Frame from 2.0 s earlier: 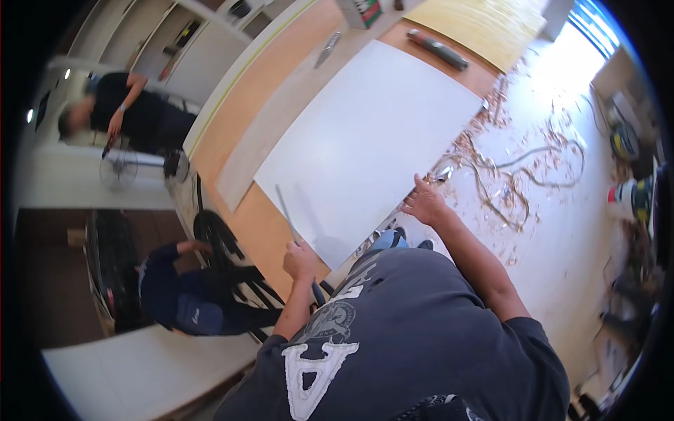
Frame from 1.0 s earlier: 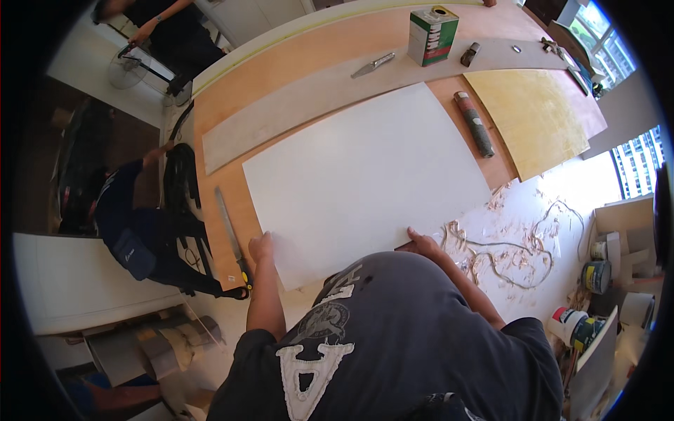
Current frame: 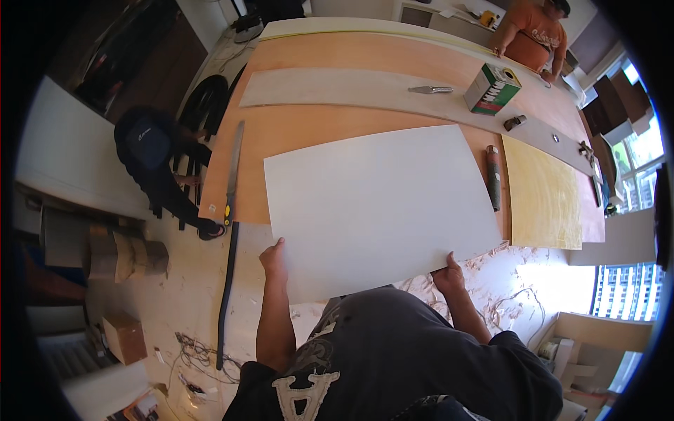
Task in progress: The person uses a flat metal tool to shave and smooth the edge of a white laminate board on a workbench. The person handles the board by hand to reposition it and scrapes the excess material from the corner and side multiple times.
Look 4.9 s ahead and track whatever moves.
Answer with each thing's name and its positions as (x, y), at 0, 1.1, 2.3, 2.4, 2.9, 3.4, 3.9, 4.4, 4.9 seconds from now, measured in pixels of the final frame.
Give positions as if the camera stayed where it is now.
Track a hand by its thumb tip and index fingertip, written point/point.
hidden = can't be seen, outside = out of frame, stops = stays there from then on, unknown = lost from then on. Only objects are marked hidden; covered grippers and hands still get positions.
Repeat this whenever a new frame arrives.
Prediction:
white laminate board: (379, 206) (338, 181) (345, 175) (343, 170) (337, 165) (317, 152) (333, 155) stops
flat metal file with black and yellow handle: (233, 174) (233, 174) (233, 174) (233, 174) (233, 174) (233, 174) (233, 173) (231, 174) (380, 231)
left hand: (281, 238)/(284, 251) (308, 276)/(319, 272) (263, 242)/(265, 237) (262, 244)/(264, 238) (262, 243)/(265, 241) (230, 229)/(228, 236) (233, 199)/(220, 197) (229, 187)/(228, 190) (319, 263)/(318, 247)
right hand: (451, 251)/(440, 247) (408, 141)/(399, 143) (409, 253)/(401, 262) (407, 250)/(403, 257) (404, 250)/(398, 257) (391, 231)/(382, 235) (393, 237)/(385, 239) (390, 243)/(390, 247) (389, 256)/(385, 252)

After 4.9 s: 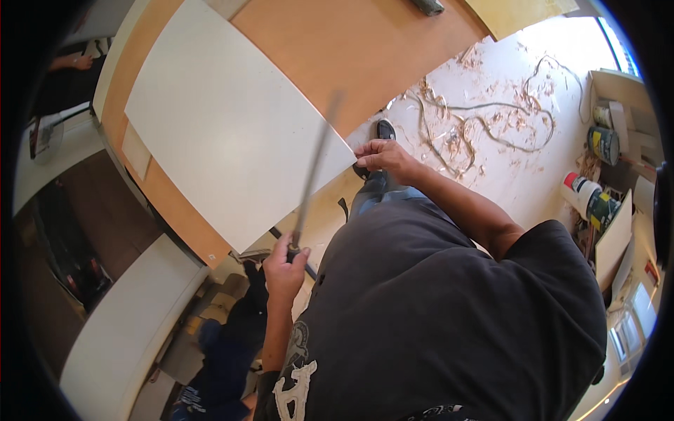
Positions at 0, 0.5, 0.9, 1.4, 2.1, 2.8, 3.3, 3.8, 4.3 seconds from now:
flat metal file with black and yellow handle: (311, 184) (368, 148) (370, 133) (370, 131) (382, 128) (361, 148) (371, 158) (332, 213) (340, 208)
left hand: (299, 247)/(286, 232) (316, 235)/(308, 214) (317, 218)/(308, 221) (321, 210)/(311, 217) (326, 207)/(315, 206) (326, 196)/(314, 205) (314, 220)/(309, 199) (281, 250)/(280, 223) (283, 253)/(282, 226)
right hand: (361, 161)/(356, 156) (367, 147)/(350, 154) (363, 145)/(350, 157) (360, 143)/(351, 157) (363, 140)/(351, 151) (354, 144)/(345, 155) (391, 133)/(380, 135) (377, 144)/(377, 136) (375, 142)/(370, 133)

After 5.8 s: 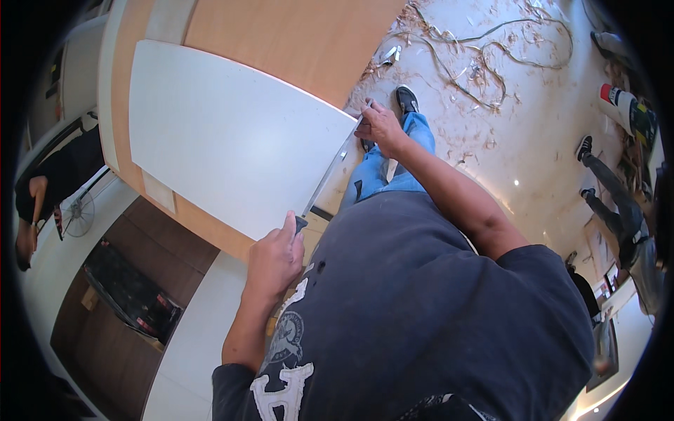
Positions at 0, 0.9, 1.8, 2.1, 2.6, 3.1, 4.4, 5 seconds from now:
flat metal file with black and yellow handle: (327, 176) (322, 193) (301, 209) (302, 214) (317, 195) (297, 227) (301, 221) (306, 237)
left hand: (299, 237)/(292, 214) (281, 275)/(277, 250) (272, 270)/(265, 249) (278, 273)/(269, 250) (295, 245)/(288, 225) (269, 290)/(262, 270) (279, 271)/(273, 257) (287, 282)/(278, 268)
right hand: (364, 103)/(362, 99) (359, 138)/(346, 133) (349, 133)/(343, 117) (348, 134)/(338, 131) (347, 124)/(340, 124) (336, 172)/(327, 166) (335, 174)/(328, 170) (347, 175)/(342, 173)

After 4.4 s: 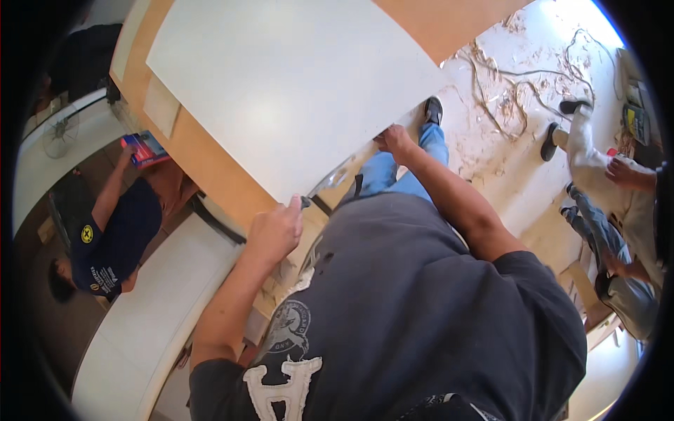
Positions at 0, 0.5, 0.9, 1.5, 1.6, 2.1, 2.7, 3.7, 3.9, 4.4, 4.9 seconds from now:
flat metal file with black and yellow handle: (332, 176) (337, 192) (303, 212) (294, 218) (306, 199) (282, 224) (281, 221) (244, 212) (248, 206) (313, 208) (333, 196)
left hand: (295, 225)/(292, 205) (303, 241)/(297, 220) (267, 267)/(261, 247) (264, 260)/(259, 241) (274, 243)/(270, 225) (251, 270)/(246, 252) (253, 253)/(254, 236) (257, 253)/(260, 247) (259, 253)/(262, 245) (299, 239)/(296, 225) (316, 217)/(312, 214)
right hand: (375, 140)/(368, 135) (393, 142)/(388, 139) (364, 149)/(358, 148) (352, 158)/(346, 154) (353, 161)/(349, 154) (344, 168)/(336, 167) (326, 185)/(322, 196) (313, 175)/(320, 174) (326, 175)/(329, 174) (351, 182)/(341, 178) (347, 180)/(329, 177)

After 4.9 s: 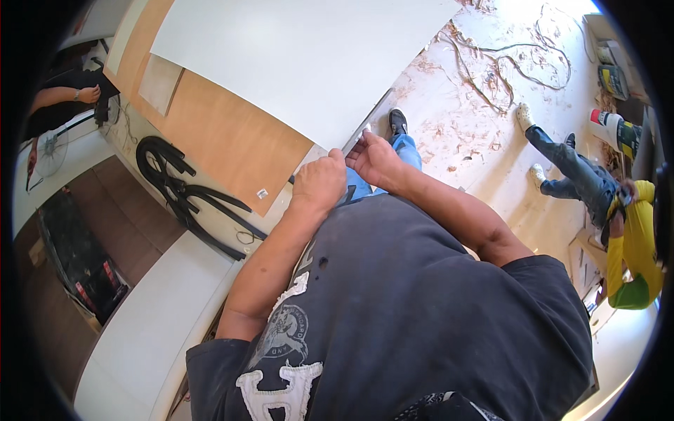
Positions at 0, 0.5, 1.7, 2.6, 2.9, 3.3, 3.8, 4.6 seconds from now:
flat metal file with black and yellow handle: (353, 141) (352, 145) (349, 149) (307, 144) (289, 182) (314, 178) (300, 192) (319, 243)
left hand: (335, 167)/(330, 166) (340, 165)/(332, 165) (333, 168)/(328, 169) (312, 181)/(306, 185) (306, 200)/(306, 203) (335, 191)/(338, 196) (324, 203)/(333, 205) (338, 244)/(350, 245)
right hand: (363, 130)/(343, 130) (364, 129)/(343, 128) (365, 123)/(342, 126) (391, 115)/(373, 123) (381, 101)/(377, 97) (383, 81)/(375, 72) (403, 53)/(397, 71) (433, 31)/(427, 47)

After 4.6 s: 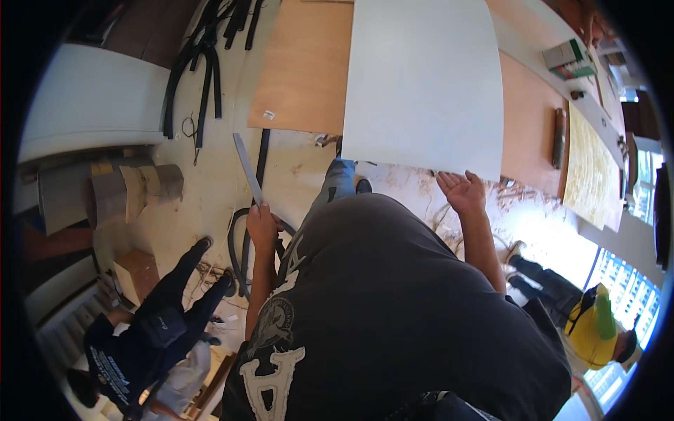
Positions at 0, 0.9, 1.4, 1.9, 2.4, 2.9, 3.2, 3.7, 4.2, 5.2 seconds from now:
white laminate board: (423, 84) (423, 84) (423, 84) (423, 84) (423, 84) (446, 80) (447, 75) (464, 111) stops
flat metal file with black and yellow handle: (254, 187) (313, 122) (341, 117) (430, 166) (459, 169) (449, 131) (436, 129) (426, 247) (491, 207) (482, 202)
left hand: (264, 203)/(269, 213) (298, 148)/(290, 159) (322, 141)/(311, 146) (404, 164)/(390, 156) (443, 174)/(431, 164) (441, 153)/(444, 141) (445, 151)/(434, 120) (426, 232)/(401, 223) (482, 188)/(471, 184) (471, 187)/(454, 180)
right hand: (466, 172)/(450, 174) (450, 180)/(438, 172) (433, 169)/(425, 161) (446, 187)/(441, 179) (481, 179)/(487, 179) (492, 172)/(487, 175) (488, 172)/(485, 178) (485, 164)/(481, 157) (438, 140)/(431, 106) (440, 144)/(434, 106)

